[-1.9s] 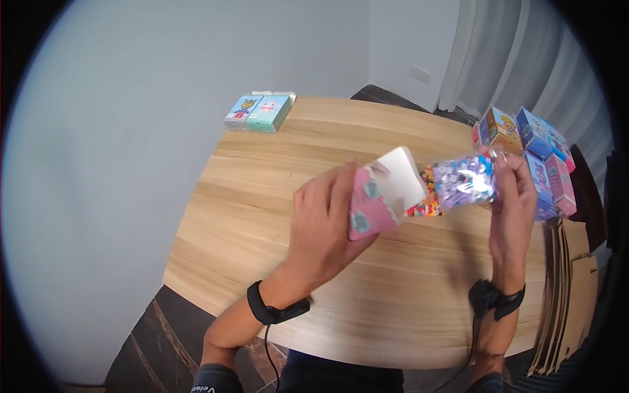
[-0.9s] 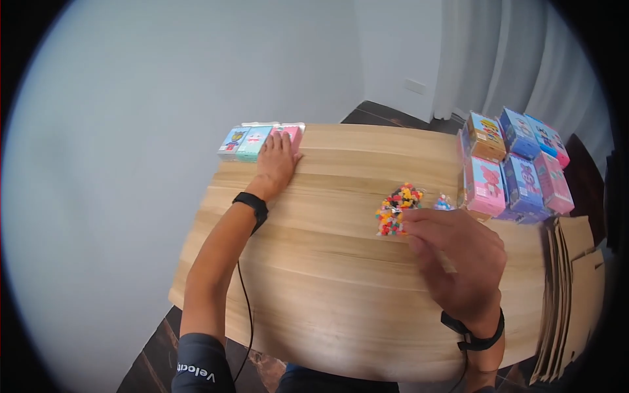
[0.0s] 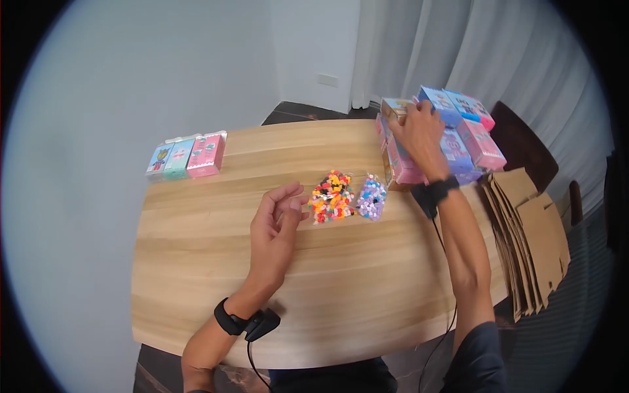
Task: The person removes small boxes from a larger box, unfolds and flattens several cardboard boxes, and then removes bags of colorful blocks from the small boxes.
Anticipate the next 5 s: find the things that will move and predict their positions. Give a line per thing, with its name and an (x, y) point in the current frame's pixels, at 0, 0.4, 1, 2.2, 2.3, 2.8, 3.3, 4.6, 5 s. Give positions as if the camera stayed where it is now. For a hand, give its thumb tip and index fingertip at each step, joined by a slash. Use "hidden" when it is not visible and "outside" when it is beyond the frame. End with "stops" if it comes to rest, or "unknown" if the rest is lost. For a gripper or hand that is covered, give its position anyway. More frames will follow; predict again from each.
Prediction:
brown and blue burger box: (396, 110) (300, 194) (313, 209) (321, 214) (316, 208) (203, 212) (152, 202) (148, 209) (148, 209)
bag of white and pink blocks: hidden hidden hidden hidden (344, 205) (340, 191) stops
pink box with teal prints: (481, 143) (481, 143) (481, 143) (481, 143) (481, 143) (481, 143) (481, 143) (307, 241) (308, 231)
left hand: (300, 201)/(298, 184) (324, 229)/(292, 170) (312, 233)/(307, 178) (308, 229)/(316, 176) (303, 225)/(304, 172) (214, 236)/(182, 199) (163, 211)/(139, 200) (289, 277)/(290, 223) (308, 269)/(268, 202)
right hand: (395, 119)/(411, 110) (313, 242)/(313, 179) (342, 210)/(329, 180) (337, 208)/(336, 199) (346, 192)/(347, 186) (382, 157)/(385, 137) (368, 172)/(369, 157) (327, 280)/(327, 201) (301, 239)/(311, 192)

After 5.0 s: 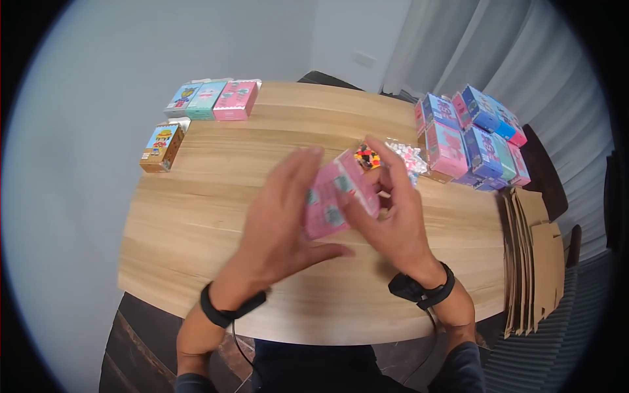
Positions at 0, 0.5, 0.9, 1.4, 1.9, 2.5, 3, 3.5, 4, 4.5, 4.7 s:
brown and blue burger box: (162, 146) (162, 146) (162, 146) (162, 146) (162, 146) (167, 140) (171, 139) (164, 138) (166, 142) (176, 151) (176, 151)
pink box with teal prints: (337, 196) (316, 194) (320, 195) (236, 144) (206, 152) (197, 160) (197, 160) (197, 146) (198, 154) (194, 207) (185, 220)
bag of dark purple blocks: hidden hidden (368, 173) (389, 219) stops
left hand: (340, 235)/(320, 151) (317, 222)/(311, 157) (314, 217)/(313, 154) (243, 169)/(225, 128) (215, 168)/(189, 137) (174, 156)/(147, 141) (178, 148)/(153, 139) (201, 156)/(179, 132) (195, 164)/(175, 139) (188, 239)/(191, 184) (181, 252)/(178, 190)
right hand: (343, 200)/(362, 152) (362, 182)/(354, 159) (400, 160)/(397, 158) (436, 135)/(438, 125) (426, 145)/(426, 141) (409, 159)/(408, 151) (403, 161)/(404, 154) (404, 164)/(405, 157) (403, 165)/(404, 158) (351, 204)/(351, 196) (267, 182)/(269, 168)

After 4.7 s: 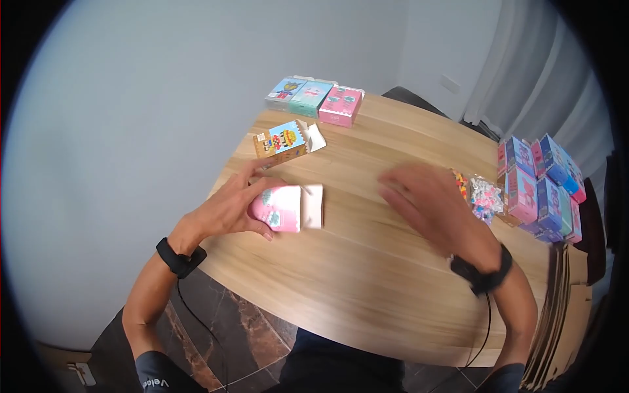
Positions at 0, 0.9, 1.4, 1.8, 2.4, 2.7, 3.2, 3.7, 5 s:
pink box with teal prints: (341, 105) (341, 105) (340, 105) (349, 125) (349, 125) (349, 125) (393, 127) (328, 74) (299, 93)
pink box with teal prints: (280, 208) (279, 157) (272, 155) (272, 155) (272, 155) (272, 155) (272, 155) (272, 155) (277, 150)
grey and blue cartoon box: (284, 93) (284, 93) (285, 90) (284, 90) (288, 115) stops
teal and light blue box: (309, 98) (309, 98) (309, 98) (312, 98) (311, 93) (307, 88) (295, 103) (298, 105) (290, 104)
left hand: (270, 238)/(284, 179) (262, 170)/(274, 126) (283, 75)/(256, 80) (287, 99)/(270, 87) (283, 106)/(285, 91) (298, 95)/(308, 74) (298, 82)/(297, 87) (280, 78)/(276, 89) (272, 174)/(275, 123)
right hand: (385, 194)/(388, 182) (279, 131)/(294, 153) (333, 115)/(338, 95) (309, 104)/(320, 80) (319, 95)/(322, 89) (320, 93)/(317, 94) (387, 135)/(384, 119) (349, 68)/(342, 63) (294, 103)/(302, 87)

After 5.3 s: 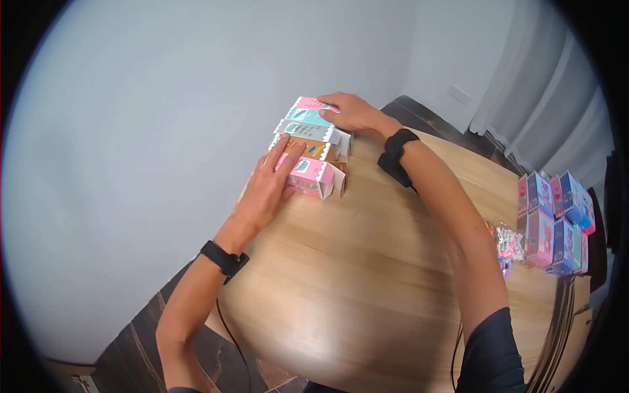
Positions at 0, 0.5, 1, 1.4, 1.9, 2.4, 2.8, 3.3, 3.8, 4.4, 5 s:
pink box with teal prints: (314, 104) (338, 96) stops
brown and blue burger box: (311, 149) (320, 136) stops
pink box with teal prints: (307, 175) (313, 161) stops
grey and blue cartoon box: (309, 132) (326, 121) stops
teal and light blue box: (311, 117) (331, 107) stops
purple cartoon box: (564, 246) (564, 246) (563, 247) (483, 282) (459, 318) (465, 281) (464, 279) (471, 285) (440, 247) (307, 207) (302, 198)
bag of black and white blocks: hidden hidden hidden hidden hidden hidden hidden hidden (514, 253) (485, 292) (485, 292)
left hand: (292, 192)/(303, 146) (326, 227)/(315, 179) (468, 300)/(465, 285) (482, 313)/(482, 255) (458, 314)/(463, 297) (456, 298)/(484, 259) (460, 302)/(485, 258) (461, 302)/(505, 278) (428, 270)/(467, 235) (304, 242)/(306, 193) (288, 227)/(297, 186)
right hand: (319, 115)/(321, 99) (375, 112)/(373, 114) (557, 254)/(573, 244) (507, 312)/(507, 276) (489, 324)/(503, 285) (488, 296)/(489, 270) (493, 290)/(503, 272) (486, 300)/(484, 289) (534, 263)/(534, 253) (555, 287)/(562, 269) (550, 287)/(554, 271)

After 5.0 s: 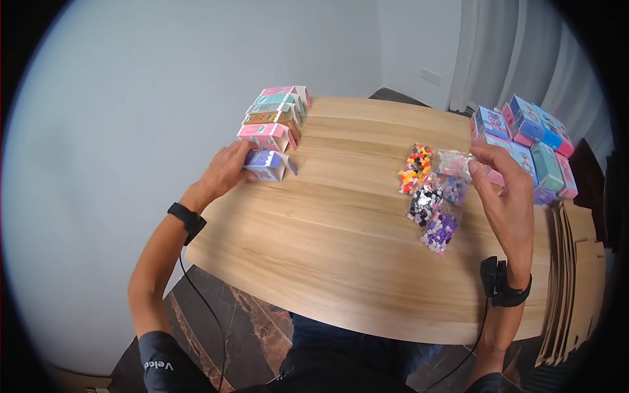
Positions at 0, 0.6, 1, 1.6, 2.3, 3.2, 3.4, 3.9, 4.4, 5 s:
purple cartoon box: (264, 164) (240, 145) (254, 145) stops
dark blue cartoon box: (526, 119) (526, 119) (526, 119) (523, 116) (408, 176) (313, 187) (251, 192) (240, 166) (250, 162) (250, 161)
bag of orange, yellow and red blocks: hidden hidden hidden hidden (427, 185) (455, 180) (475, 212) stops
left hand: (253, 182)/(255, 151) (258, 161)/(285, 146) (261, 155)/(236, 126) (234, 189)/(222, 179) (402, 209)/(399, 153) (304, 208)/(295, 172) (240, 199)/(243, 174) (239, 178)/(217, 143) (239, 174)/(216, 142) (387, 194)/(390, 189)
right hand: (474, 166)/(478, 153) (464, 173)/(466, 161) (504, 164)/(519, 155) (515, 127)/(527, 110) (441, 173)/(451, 134) (475, 169)/(476, 166) (477, 157)/(481, 149) (472, 161)/(475, 154) (470, 162)/(472, 158) (486, 159)/(506, 146)

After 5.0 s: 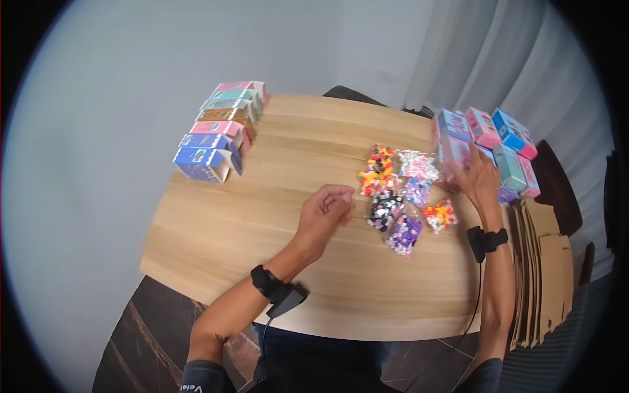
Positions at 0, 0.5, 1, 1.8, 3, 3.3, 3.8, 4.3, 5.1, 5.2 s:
pink bear box: (455, 155) (460, 148) (343, 185) (355, 244) (214, 211) (190, 187) (198, 177) stops
bright blue box: (509, 131) (509, 131) (509, 131) (509, 131) (509, 131) (509, 131) (509, 131) (509, 131) (379, 192) (355, 200)
left hand: (350, 197)/(353, 192) (345, 186)/(341, 168) (360, 225)/(337, 157) (347, 275)/(365, 251) (194, 219)/(205, 193) (171, 199)/(181, 171) (205, 200)/(168, 153) (322, 222)/(311, 176) (360, 232)/(339, 169) (362, 241)/(334, 169)
right hand: (450, 161)/(470, 149) (462, 172)/(475, 138) (373, 213)/(379, 177) (384, 244)/(385, 233) (398, 222)/(390, 199) (395, 223)/(389, 208) (406, 219)/(401, 205) (482, 140)/(504, 132) (393, 235)/(408, 186) (365, 248)/(371, 207)

